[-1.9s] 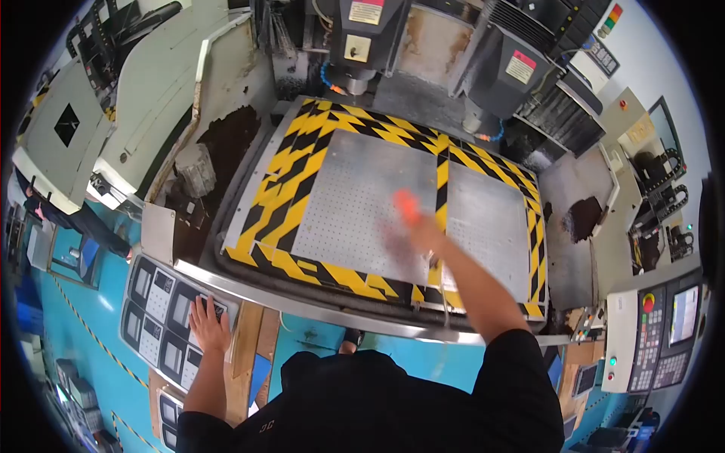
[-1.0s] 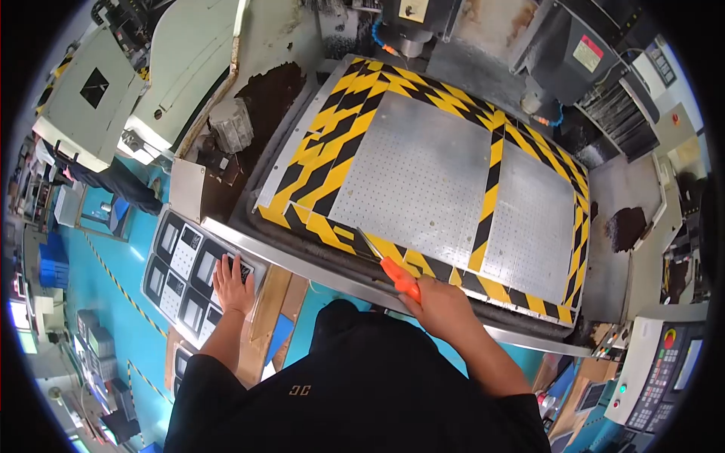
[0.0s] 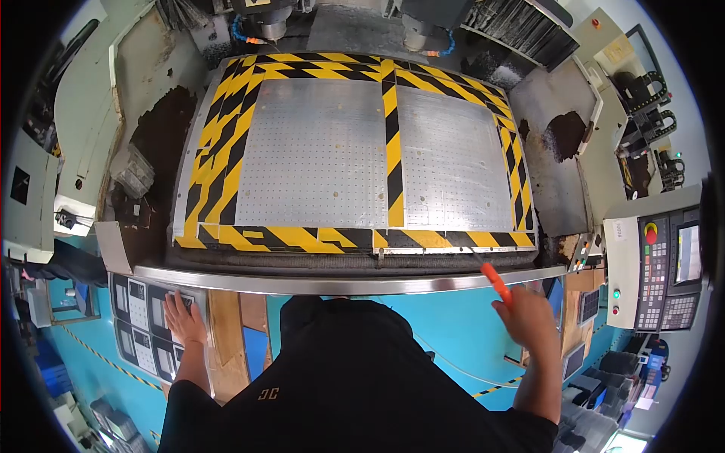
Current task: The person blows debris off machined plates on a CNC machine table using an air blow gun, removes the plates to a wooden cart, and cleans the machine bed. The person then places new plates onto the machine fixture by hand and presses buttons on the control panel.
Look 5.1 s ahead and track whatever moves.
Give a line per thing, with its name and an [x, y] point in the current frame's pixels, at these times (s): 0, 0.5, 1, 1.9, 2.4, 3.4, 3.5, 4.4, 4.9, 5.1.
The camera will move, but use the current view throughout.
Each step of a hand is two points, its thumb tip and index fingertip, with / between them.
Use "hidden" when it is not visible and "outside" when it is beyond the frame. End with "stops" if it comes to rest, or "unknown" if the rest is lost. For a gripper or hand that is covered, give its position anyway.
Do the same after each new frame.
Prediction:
orange air blow gun: [497, 283] [440, 266] [442, 165] [499, 162] [469, 285] [484, 273] [520, 269] [449, 155] [529, 282] [529, 282]
right hand: [498, 305]/[515, 304] [435, 281]/[452, 278] [424, 179]/[431, 192] [490, 170]/[500, 179] [465, 310]/[480, 304] [484, 297]/[499, 295] [514, 290]/[527, 292] [439, 168]/[448, 178] [481, 296]/[483, 294] [337, 318]/[343, 306]

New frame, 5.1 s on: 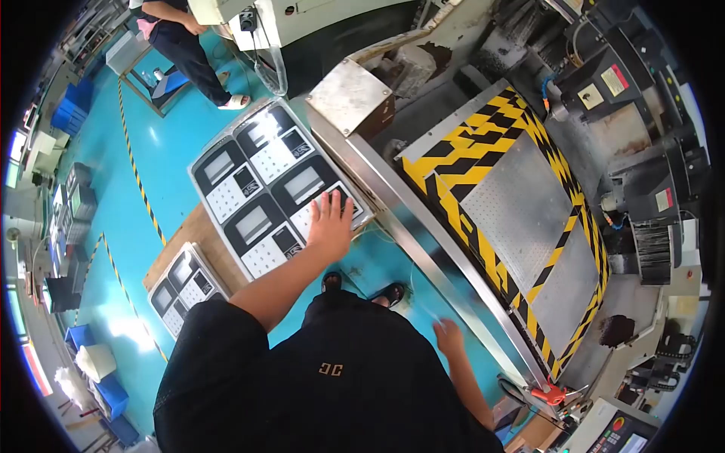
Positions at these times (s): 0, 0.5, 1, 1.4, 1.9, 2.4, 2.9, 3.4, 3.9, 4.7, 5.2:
printed four-keypad plate: [268, 188] [267, 190] [268, 190] [250, 196] [254, 172] [473, 224] [508, 240] [544, 224] [534, 204] stops
printed four-keypad plate: hidden hidden hidden hidden hidden [568, 224] [577, 287] stops
left hand: [351, 232]/[347, 199] [248, 258]/[231, 234] [242, 265]/[230, 248] [221, 257]/[224, 248] [202, 262]/[216, 236] [424, 271]/[432, 240] [491, 255]/[490, 241] [511, 197]/[515, 197] [480, 181]/[486, 170] unknown
right hand: [434, 325]/[441, 319] [355, 213]/[364, 202] [359, 201]/[366, 191] [335, 201]/[334, 203] [392, 228]/[371, 215] [577, 320]/[582, 303] [582, 340]/[584, 332] [563, 293]/[552, 293] [540, 267]/[540, 262] stops

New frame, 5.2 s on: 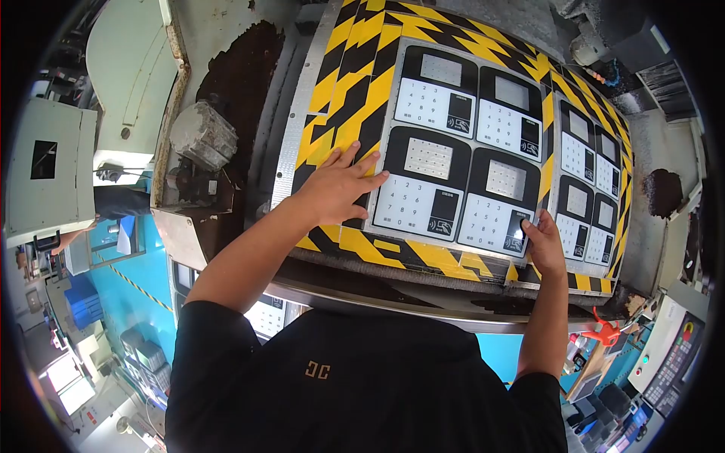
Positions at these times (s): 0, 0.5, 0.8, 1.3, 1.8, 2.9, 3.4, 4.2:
left hand: [363, 215]/[384, 175] [365, 219]/[384, 174] [366, 223]/[384, 174] [369, 224]/[403, 169] unknown
right hand: [525, 222]/[525, 212] [525, 221]/[526, 211] [525, 221]/[525, 211] [526, 222]/[526, 212] [525, 222]/[525, 211] [516, 224]/[539, 198] stops

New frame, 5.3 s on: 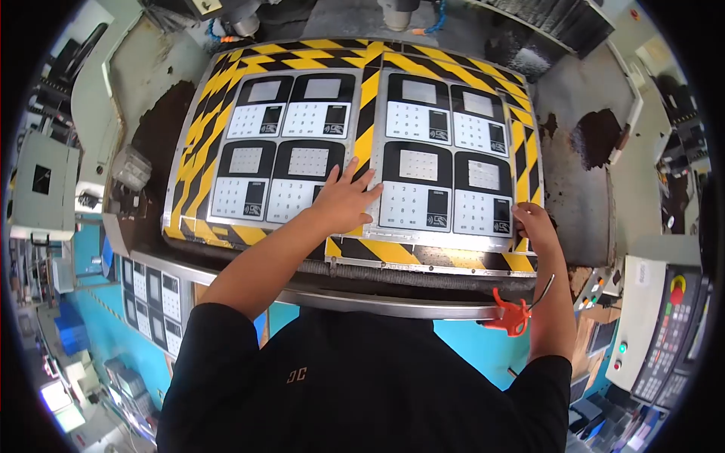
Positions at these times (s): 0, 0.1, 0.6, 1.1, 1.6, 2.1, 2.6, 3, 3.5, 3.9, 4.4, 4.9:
right hand: [514, 208]/[514, 210] [514, 209]/[514, 210] [504, 217]/[506, 206] [504, 214]/[506, 204] [504, 216]/[508, 207] [504, 216]/[507, 207] [496, 218]/[515, 195] [494, 226]/[513, 195] [493, 228]/[513, 195] [494, 229]/[513, 194] [493, 229]/[512, 193] [512, 222]/[538, 194]

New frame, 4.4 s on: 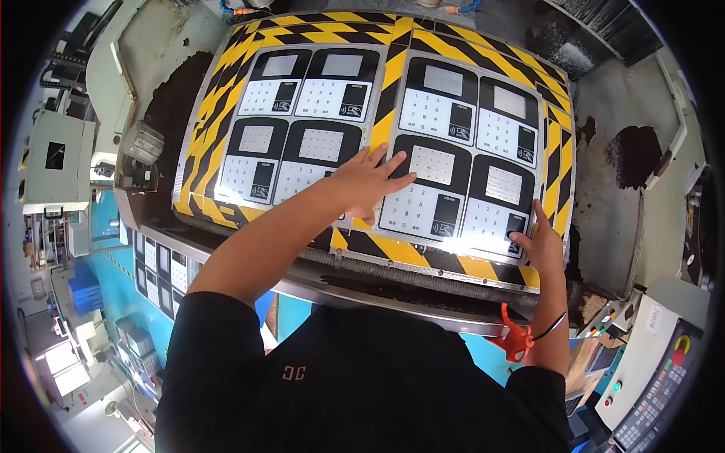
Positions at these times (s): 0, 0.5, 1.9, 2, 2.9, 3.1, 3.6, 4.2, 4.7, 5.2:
left hand: [366, 220]/[412, 175] [367, 221]/[413, 175] [372, 212]/[400, 185] unknown
right hand: [513, 240]/[539, 203] [535, 236]/[567, 209] [588, 307]/[614, 319] unknown

